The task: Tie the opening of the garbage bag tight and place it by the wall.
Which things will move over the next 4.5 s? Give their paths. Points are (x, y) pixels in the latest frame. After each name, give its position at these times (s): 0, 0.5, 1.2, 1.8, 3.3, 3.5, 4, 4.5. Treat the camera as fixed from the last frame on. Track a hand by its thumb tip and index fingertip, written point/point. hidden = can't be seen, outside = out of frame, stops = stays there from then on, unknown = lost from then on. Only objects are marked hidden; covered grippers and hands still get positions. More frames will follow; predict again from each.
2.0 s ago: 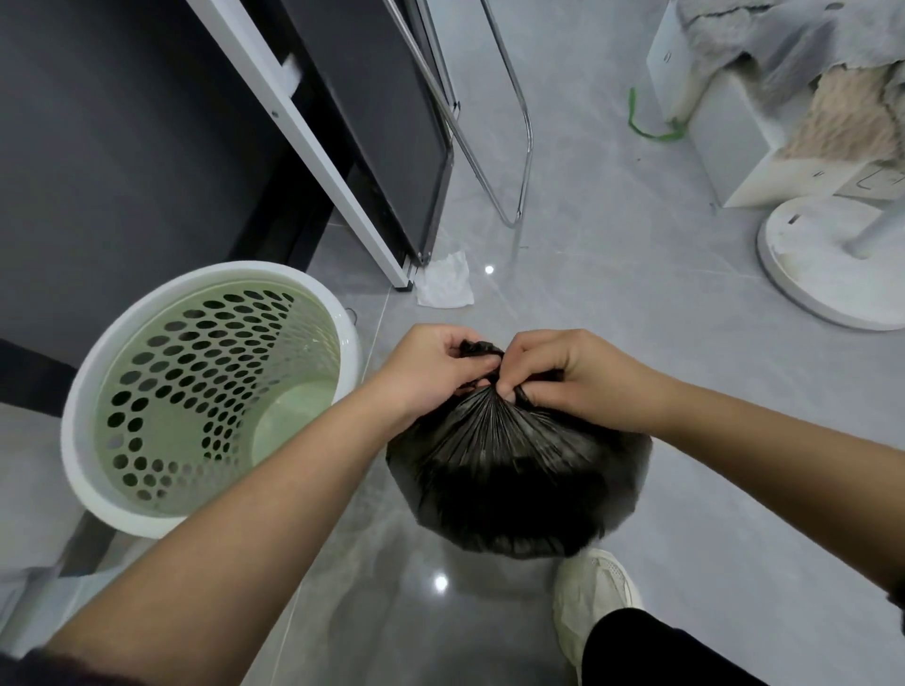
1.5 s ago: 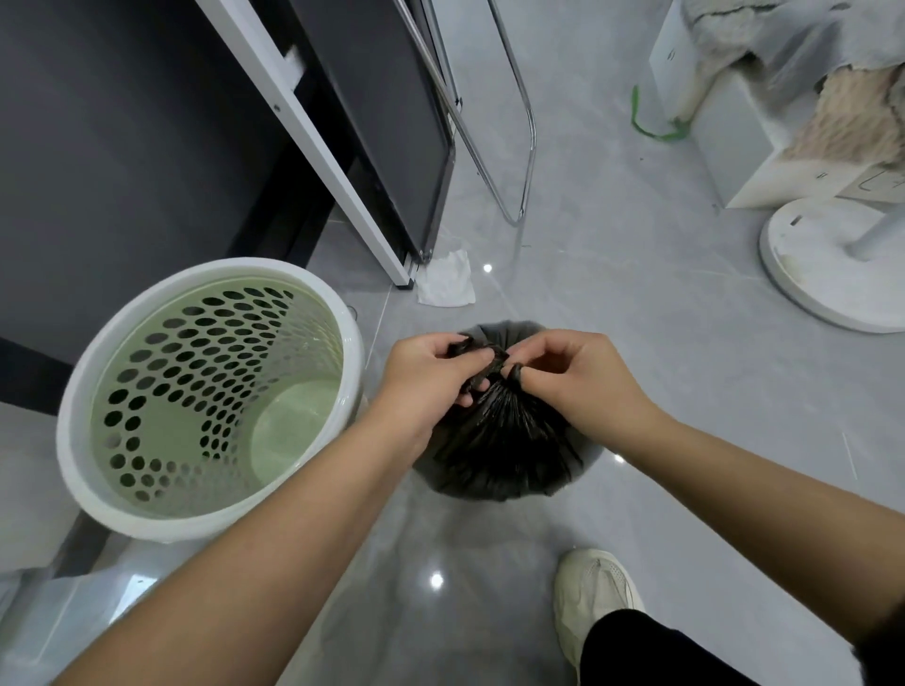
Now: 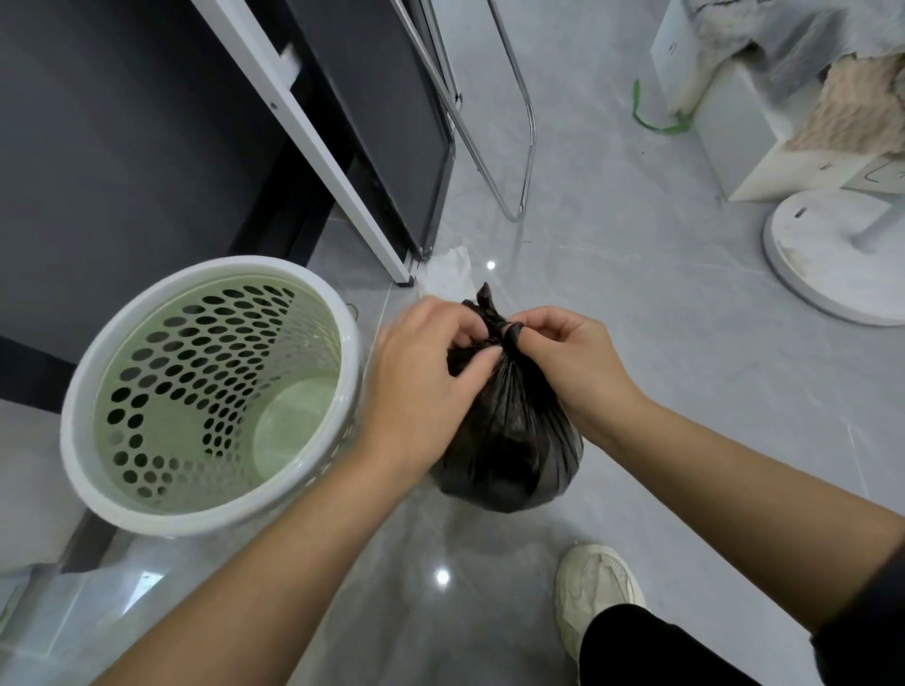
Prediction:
left hand: (498, 346)/(487, 332) (485, 335)/(496, 331) (494, 337)/(499, 338) (499, 344)/(509, 349) unknown
right hand: (507, 333)/(501, 331) (502, 342)/(498, 338) (504, 341)/(499, 340) (501, 367)/(489, 341) unknown

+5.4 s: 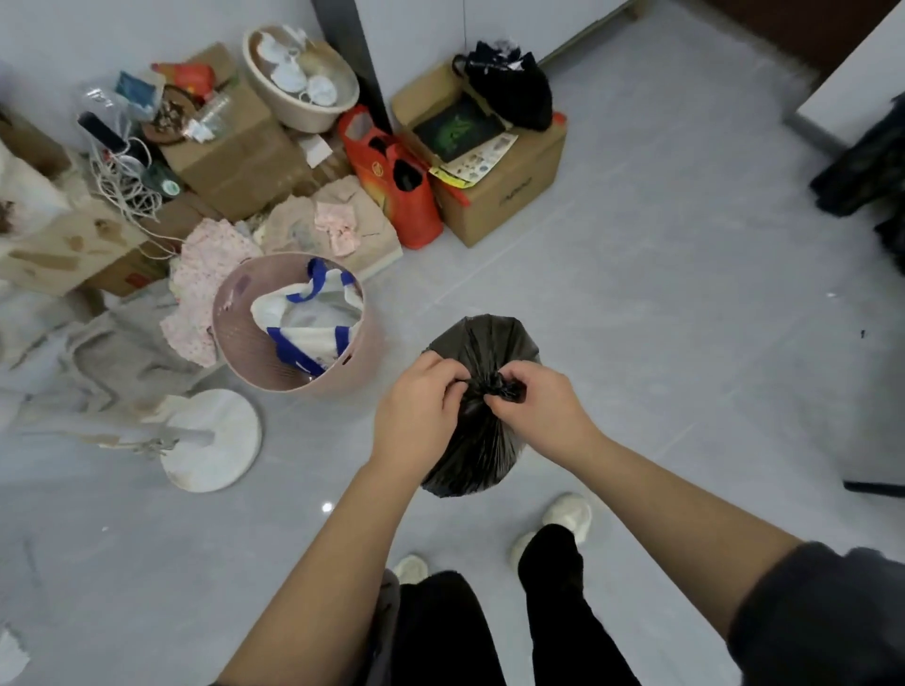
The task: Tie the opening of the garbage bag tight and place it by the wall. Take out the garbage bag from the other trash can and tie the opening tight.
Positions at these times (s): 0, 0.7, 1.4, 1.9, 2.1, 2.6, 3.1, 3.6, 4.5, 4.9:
knotted black garbage bag: (477, 406) (713, 207) outside outside outside outside (893, 227) outside stops
left hand: (458, 384)/(465, 380) (773, 126)/(777, 129) outside outside outside outside outside outside outside outside
right hand: (488, 397)/(491, 398) (803, 132)/(811, 131) outside outside outside outside outside outside outside outside

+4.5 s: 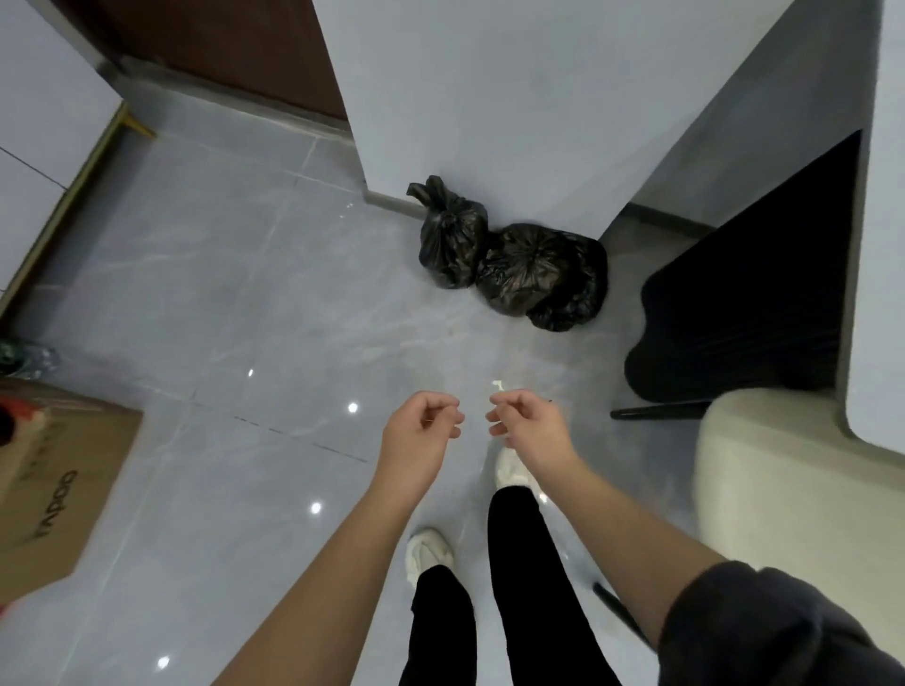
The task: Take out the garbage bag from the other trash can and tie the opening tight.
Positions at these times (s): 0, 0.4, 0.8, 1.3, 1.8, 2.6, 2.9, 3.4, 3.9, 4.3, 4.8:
left hand: (450, 410)/(460, 405) (477, 547)/(486, 542) outside outside outside outside outside outside outside outside outside
right hand: (504, 407)/(491, 404) (527, 520)/(512, 519) (594, 656)/(578, 658) outside outside outside outside outside outside outside outside

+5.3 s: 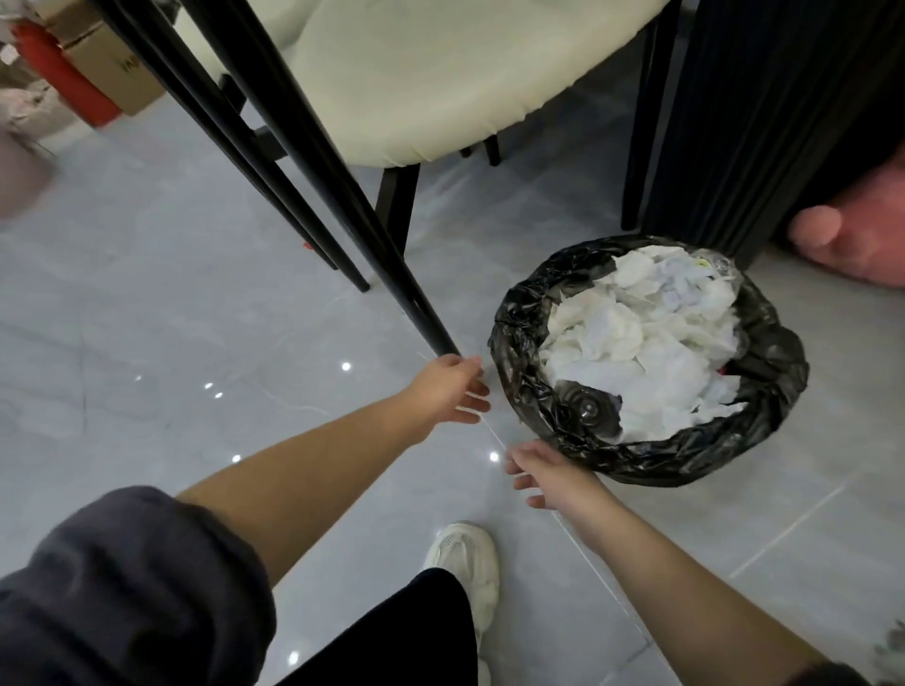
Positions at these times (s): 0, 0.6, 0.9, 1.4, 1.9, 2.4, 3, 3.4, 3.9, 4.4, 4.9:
black garbage bag with white paper waste: (649, 361) (624, 355) (617, 358) (610, 368) (592, 364) (599, 359) (603, 370) (603, 360) (591, 358) (578, 354) (585, 380)
left hand: (486, 357)/(486, 375) (446, 358)/(457, 360) (450, 358)/(458, 379) (465, 395)/(456, 402) (460, 359)/(450, 390) (420, 316)/(434, 309) (443, 299)/(453, 305) (409, 258)/(433, 256) (381, 260)/(411, 254) (438, 250)/(459, 264) (527, 348)/(541, 359)
right hand: (511, 451)/(503, 458) (503, 448)/(500, 439) (507, 440)/(508, 428) (555, 429)/(558, 441) (709, 400)/(692, 416) (796, 354)/(818, 331) (777, 308)/(790, 301) (836, 282)/(832, 283) (814, 265)/(786, 258) (732, 287)/(702, 308) (645, 332)/(618, 283)

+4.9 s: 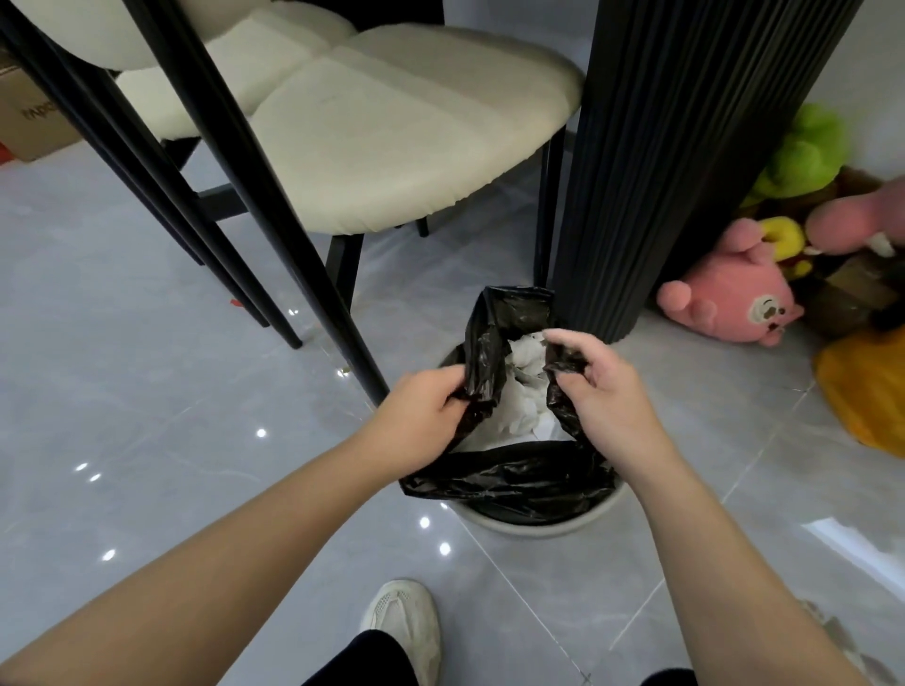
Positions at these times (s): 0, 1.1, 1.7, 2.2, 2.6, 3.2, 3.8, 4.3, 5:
black garbage bag with white paper waste: (515, 417) (510, 431) (571, 387) (634, 301) (650, 254) (459, 385) (434, 502) (454, 513) (421, 508)
beige round trash can: (530, 502) (519, 488) (569, 475) (607, 437) (621, 363) stops
left hand: (465, 389)/(478, 398) (408, 460)/(426, 449) (458, 429)/(467, 431) (518, 374)/(520, 377) (521, 330)/(489, 297) (347, 370)/(374, 337) (327, 495)/(344, 494) (468, 552)/(438, 462) (346, 478)/(354, 478)
right hand: (559, 374)/(535, 333) (534, 336)/(559, 373) (613, 246)/(652, 284) (707, 111)/(694, 150) outside/(688, 22) (464, 90)/(468, 126) (455, 386)/(459, 420) (465, 445)/(481, 458) (504, 459)/(466, 403)

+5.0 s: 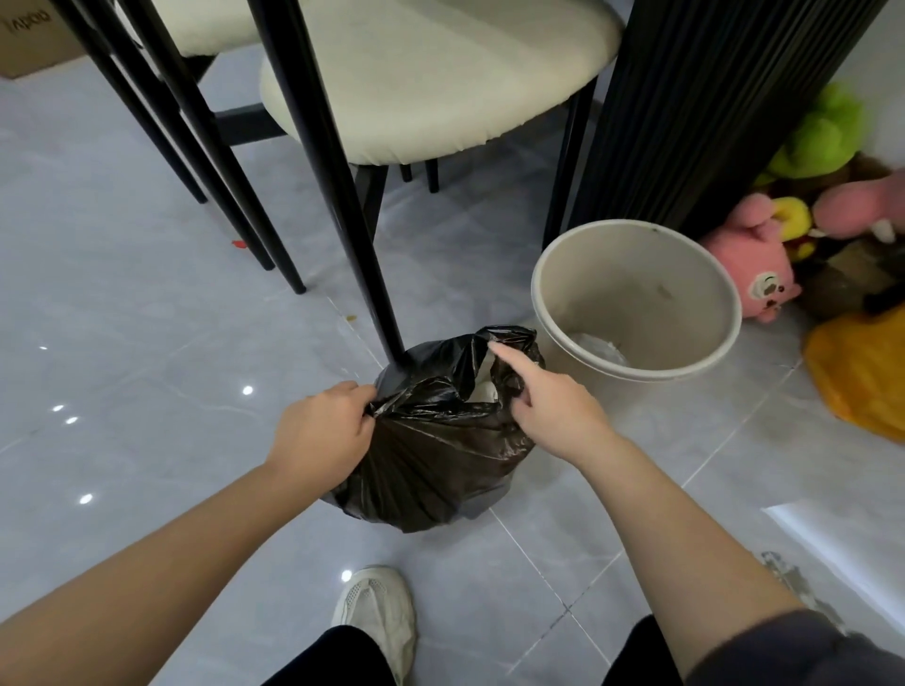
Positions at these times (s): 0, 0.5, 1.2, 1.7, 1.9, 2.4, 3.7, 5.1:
black garbage bag with white paper waste: (434, 436) (426, 435) (438, 440) (466, 470) (473, 477) (475, 466) (470, 466) (475, 474)
left hand: (363, 404)/(369, 406) (332, 403)/(343, 405) (348, 397)/(360, 400) (462, 410)/(438, 387) (508, 478)/(496, 375) (484, 390)/(477, 405) (469, 390)/(475, 371) (459, 437)/(440, 413)
right hand: (516, 396)/(484, 340) (534, 398)/(550, 394) (535, 395)/(556, 404) (520, 366)/(532, 401) (521, 353)/(552, 392) (521, 363)/(555, 382) (498, 383)/(522, 408) (495, 392)/(546, 415)

